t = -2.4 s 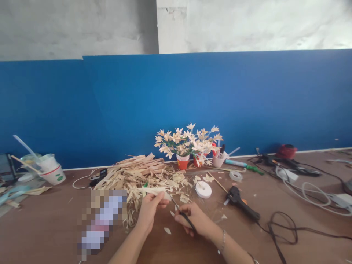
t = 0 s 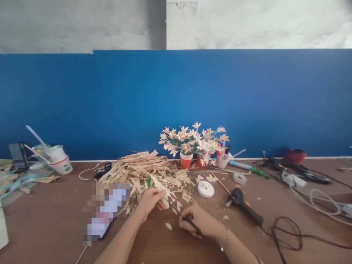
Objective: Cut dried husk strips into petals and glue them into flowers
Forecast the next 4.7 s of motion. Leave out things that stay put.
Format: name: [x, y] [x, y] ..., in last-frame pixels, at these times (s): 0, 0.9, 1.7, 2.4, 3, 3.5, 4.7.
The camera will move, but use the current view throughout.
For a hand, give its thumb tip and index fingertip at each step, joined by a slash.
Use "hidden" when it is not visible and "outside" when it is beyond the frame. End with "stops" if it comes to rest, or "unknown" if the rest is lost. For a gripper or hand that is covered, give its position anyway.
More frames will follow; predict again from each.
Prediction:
black-handled scissors: [184, 218] [184, 219] [186, 218] [184, 214] [184, 213] [183, 213] [185, 195]
left hand: [167, 190]/[165, 198] [165, 189]/[163, 197] [165, 187]/[165, 195] [164, 185]/[165, 190] [165, 186]/[167, 190] [164, 186]/[165, 189] [173, 193]/[171, 194]
right hand: [182, 225]/[181, 231] [183, 228]/[182, 232] [184, 227]/[184, 230] [181, 221]/[181, 225] [179, 220]/[179, 221] [179, 221]/[178, 219] [179, 202]/[180, 206]

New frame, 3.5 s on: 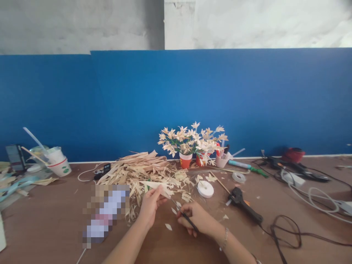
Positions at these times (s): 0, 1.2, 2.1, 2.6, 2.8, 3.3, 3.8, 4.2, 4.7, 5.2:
black-handled scissors: [183, 213] [184, 195] [187, 203] [186, 201] [186, 201] hidden hidden hidden hidden hidden
wide pale husk strip: [157, 187] [165, 192] [150, 188] [145, 186] [144, 191] [137, 206] stops
left hand: [163, 186]/[165, 190] [173, 193]/[171, 194] [161, 185]/[161, 187] [150, 184]/[140, 173] [162, 192]/[164, 184] [169, 198]/[171, 200] [165, 193]/[167, 198] [169, 197]/[171, 201] [166, 196]/[168, 196] [166, 196]/[168, 201]
right hand: [179, 222]/[178, 219] [178, 203]/[180, 207] [183, 197]/[187, 204] [182, 199]/[184, 204] [182, 200]/[182, 204] [177, 199]/[175, 201] [182, 195]/[180, 196] [177, 197]/[175, 200] [180, 195]/[177, 198] [185, 195]/[182, 197]

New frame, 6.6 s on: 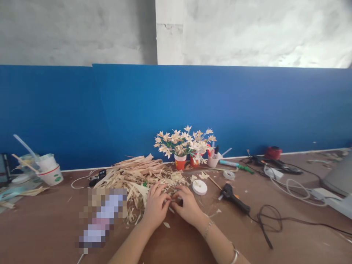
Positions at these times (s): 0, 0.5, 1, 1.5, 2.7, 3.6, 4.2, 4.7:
small cut husk petal: [175, 207] [175, 207] [175, 207] hidden [175, 207] [173, 202] [173, 200] [172, 199]
right hand: [175, 202]/[173, 201] [176, 201]/[174, 203] [180, 197]/[177, 197] [176, 199]/[174, 201] [179, 207]/[178, 207] [178, 205]/[176, 208] [177, 202]/[174, 204] [177, 200]/[175, 202]

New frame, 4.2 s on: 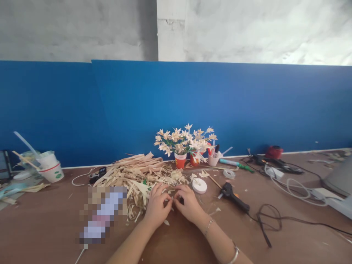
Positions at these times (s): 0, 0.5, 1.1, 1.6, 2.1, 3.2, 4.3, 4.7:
small cut husk petal: [172, 209] [172, 209] [172, 209] [172, 209] [172, 209] [172, 209] [171, 198] [171, 198]
right hand: [177, 200]/[174, 202] [177, 198]/[175, 200] [175, 196]/[172, 192] [176, 196]/[174, 197] [175, 198]/[173, 201] [180, 200]/[174, 199] [175, 200]/[172, 201] [176, 201]/[172, 202]

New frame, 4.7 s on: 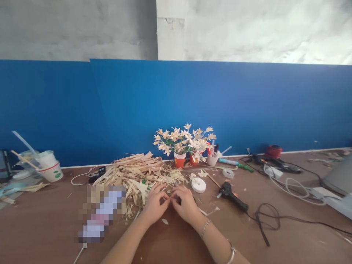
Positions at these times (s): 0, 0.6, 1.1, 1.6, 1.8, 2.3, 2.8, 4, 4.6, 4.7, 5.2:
small cut husk petal: [165, 221] [165, 221] [165, 221] [165, 221] [165, 221] [165, 221] [166, 215] [171, 197] stops
left hand: [166, 200]/[169, 203] [166, 198]/[169, 201] [166, 198]/[168, 202] [166, 197]/[168, 200] [164, 197]/[166, 202] [157, 188]/[157, 192] [161, 192]/[164, 191] [167, 198]/[170, 198] [166, 197]/[169, 199] [167, 198]/[169, 199] [167, 199]/[169, 202]
right hand: [175, 200]/[171, 201] [175, 199]/[172, 201] [176, 196]/[175, 199] [174, 197]/[171, 197] [175, 196]/[174, 199] [175, 203]/[171, 203] [170, 214]/[168, 216] [174, 197]/[173, 201] [175, 196]/[172, 199] [174, 196]/[172, 199] [174, 199]/[173, 201]

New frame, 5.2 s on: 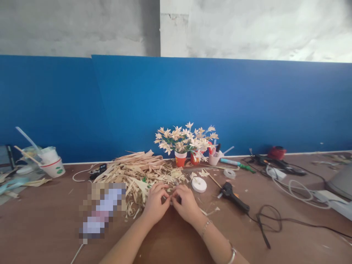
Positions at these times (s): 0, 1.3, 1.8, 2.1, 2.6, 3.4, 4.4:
left hand: [167, 198]/[169, 201] [158, 192]/[160, 195] [152, 182]/[154, 183] [154, 183]/[156, 182] [155, 185]/[159, 184] [164, 187]/[164, 189] [129, 176]/[129, 176]
right hand: [174, 198]/[173, 200] [177, 193]/[175, 195] [175, 198]/[170, 201] [178, 190]/[176, 194] [178, 175]/[174, 176] [165, 188]/[166, 190] [184, 175]/[183, 177]

